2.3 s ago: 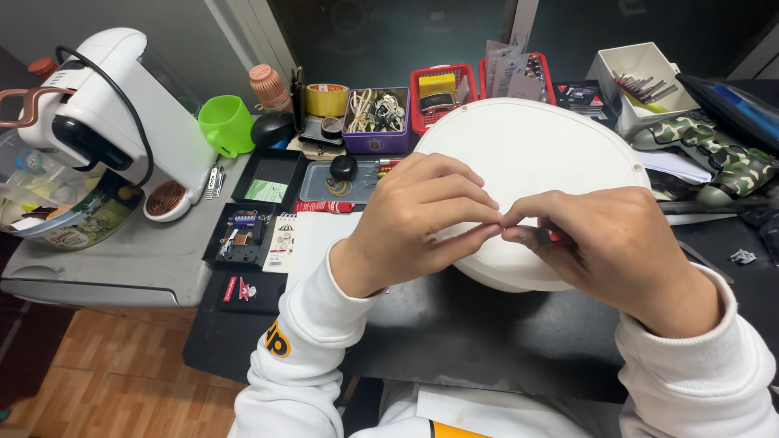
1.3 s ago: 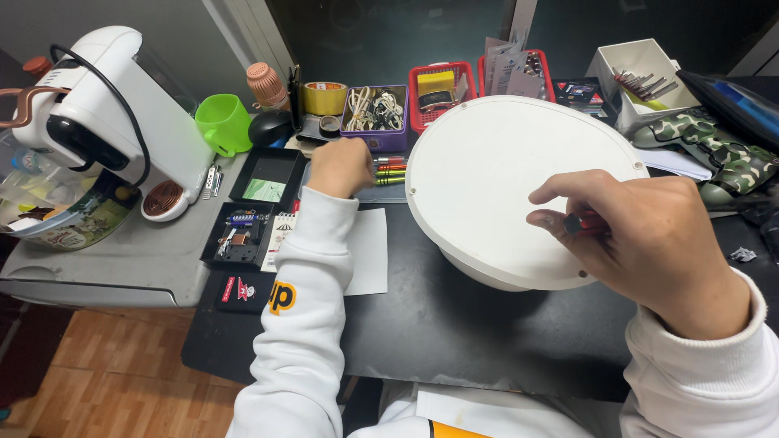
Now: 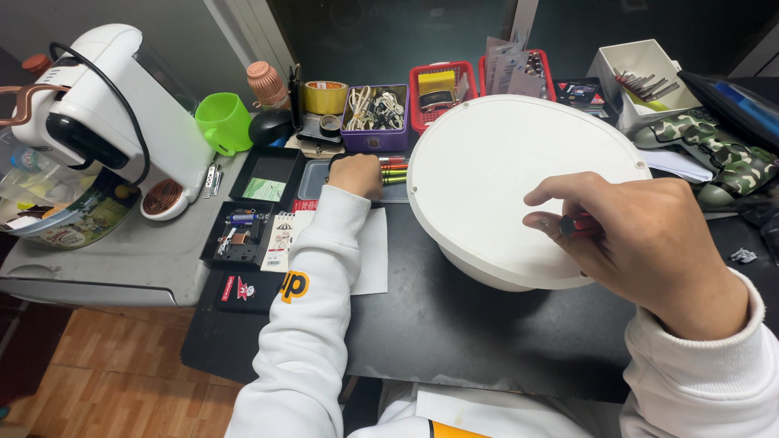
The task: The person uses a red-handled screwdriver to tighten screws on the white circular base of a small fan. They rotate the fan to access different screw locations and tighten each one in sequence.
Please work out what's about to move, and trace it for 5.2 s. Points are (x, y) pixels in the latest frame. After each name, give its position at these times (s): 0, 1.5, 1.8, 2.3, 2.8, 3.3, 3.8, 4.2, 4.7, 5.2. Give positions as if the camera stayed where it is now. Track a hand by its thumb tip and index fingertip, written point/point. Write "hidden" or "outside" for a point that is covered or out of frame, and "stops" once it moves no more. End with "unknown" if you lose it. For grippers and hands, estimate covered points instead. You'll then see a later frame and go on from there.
red-handled screwdriver: (582, 225) (583, 225) (589, 224) (643, 199) (707, 219) (667, 229) (654, 232) (648, 222) (651, 235) (652, 241)
left hand: (370, 187)/(372, 182) (371, 180)/(377, 181) (375, 147)/(382, 150) (459, 173)/(473, 159) (530, 304)/(564, 211) (530, 297)/(564, 212) (528, 297)/(564, 214) (530, 296)/(563, 213) (525, 298)/(564, 214) (524, 298)/(565, 214)
right hand: (534, 218)/(541, 198) (536, 218)/(541, 198) (539, 218)/(549, 197) (632, 194)/(604, 180) (741, 206)/(693, 180) (671, 244)/(722, 170) (655, 251)/(699, 179) (659, 237)/(691, 164) (633, 266)/(691, 185) (633, 266)/(685, 203)

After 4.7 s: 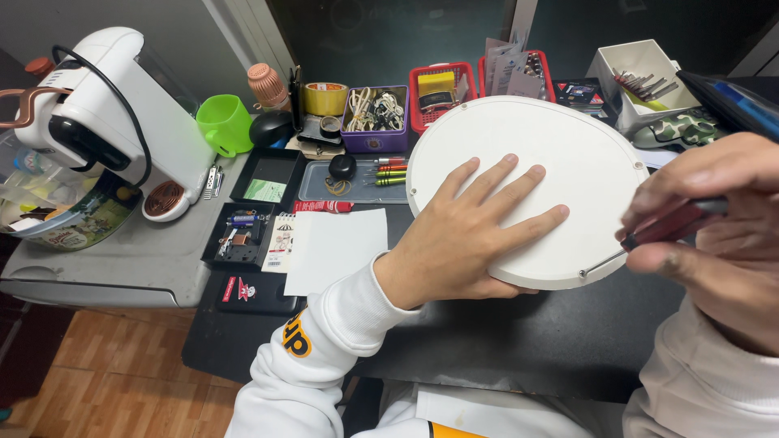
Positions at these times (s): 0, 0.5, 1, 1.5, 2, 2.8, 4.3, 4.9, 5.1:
red-handled screwdriver: (650, 232) (651, 239) (652, 253) (644, 253) (642, 246) (646, 251) (647, 243) (645, 248) (646, 240)
right hand: (633, 263)/(690, 183) (633, 264)/(684, 200) (640, 273)/(683, 209) (660, 261)/(674, 201) (651, 279)/(676, 212) (655, 261)/(677, 198) (694, 244)/(674, 204) (654, 256)/(682, 193) (681, 240)/(676, 200)

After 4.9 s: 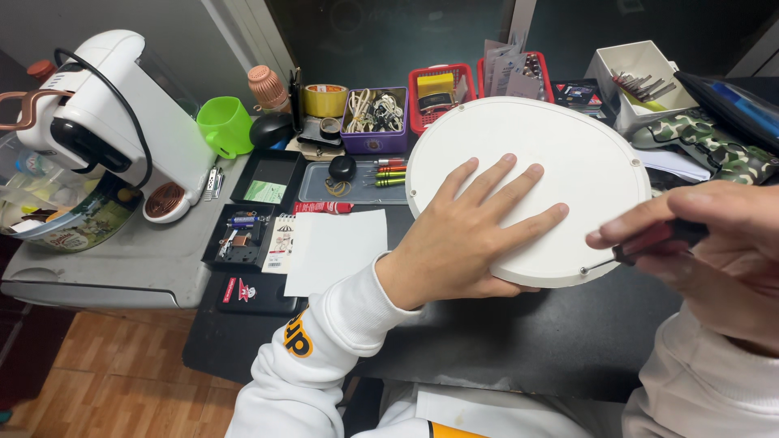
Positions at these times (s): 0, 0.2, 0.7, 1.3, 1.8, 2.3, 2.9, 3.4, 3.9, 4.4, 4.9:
red-handled screwdriver: (641, 246) (642, 237) (641, 248) (639, 241) (649, 244) (634, 237) (644, 240) (650, 235) (646, 236) (656, 241) (662, 234)
left hand: (529, 293)/(563, 210) (528, 294)/(562, 211) (526, 294)/(563, 210) (529, 296)/(563, 211) (529, 294)/(563, 211) (526, 294)/(563, 212) (527, 294)/(564, 212) (528, 294)/(564, 211) (535, 301)/(564, 211) (554, 307)/(567, 211) (555, 306)/(567, 211)
right hand: (651, 254)/(678, 191) (676, 238)/(672, 197) (614, 283)/(665, 219) (641, 252)/(678, 191) (707, 272)/(678, 217) (641, 256)/(690, 186) (629, 267)/(692, 211) (715, 264)/(691, 187) (644, 256)/(694, 190) (689, 256)/(693, 212) (728, 260)/(712, 186)

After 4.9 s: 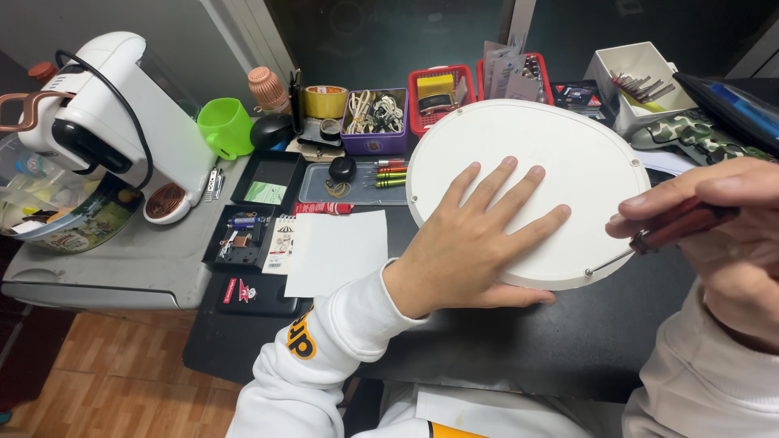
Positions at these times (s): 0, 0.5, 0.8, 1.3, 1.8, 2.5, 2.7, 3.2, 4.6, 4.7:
red-handled screwdriver: (660, 234) (651, 236) (662, 230) (658, 240) (661, 236) (665, 229) (673, 226) (648, 251) (646, 264) (646, 264)
right hand: (726, 259)/(709, 186) (645, 244)/(660, 205) (767, 270)/(728, 173) (653, 256)/(697, 209) (726, 242)/(712, 200) (703, 226)/(725, 183) (773, 216)/(742, 179) (593, 274)/(593, 251) (615, 278)/(592, 276) (610, 282)/(592, 278)

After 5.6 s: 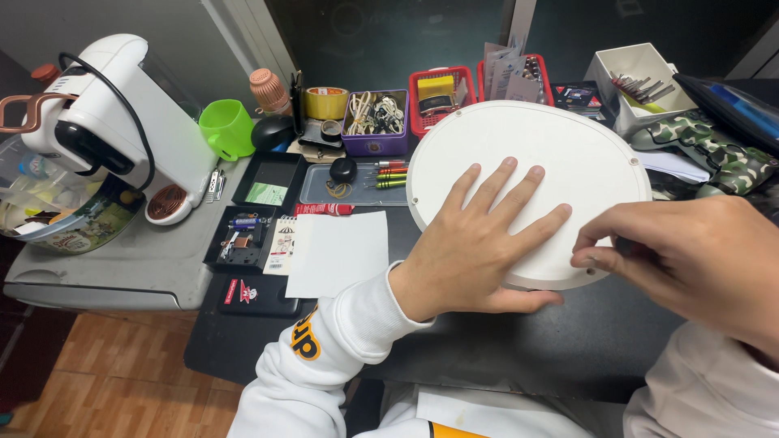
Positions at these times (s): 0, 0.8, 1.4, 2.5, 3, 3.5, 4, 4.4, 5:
small white fan with oval base: (529, 196) (506, 244) (505, 245) (544, 209) (543, 214) (544, 215) (545, 214) (544, 202) (562, 213)
red-handled screwdriver: (633, 249) (610, 249) (616, 223) hidden (659, 154) (658, 154) (661, 154) hidden hidden
small silver screw: (572, 262) (555, 250) (551, 235) hidden hidden hidden hidden hidden hidden
left hand: (561, 306)/(566, 211) (560, 253)/(544, 246) (545, 237)/(539, 230) (368, 176)/(368, 173) (372, 187)/(371, 182) (378, 194)/(382, 193) (392, 179)/(395, 171) (445, 264)/(466, 114) (477, 265)/(490, 143)
right hand: (585, 259)/(585, 256) (562, 256)/(568, 247) (558, 244)/(565, 187) (610, 153)/(585, 157) (611, 154)/(585, 157) (610, 155)/(584, 158) (611, 154)/(587, 156) (610, 136)/(589, 148) (630, 131)/(606, 133)

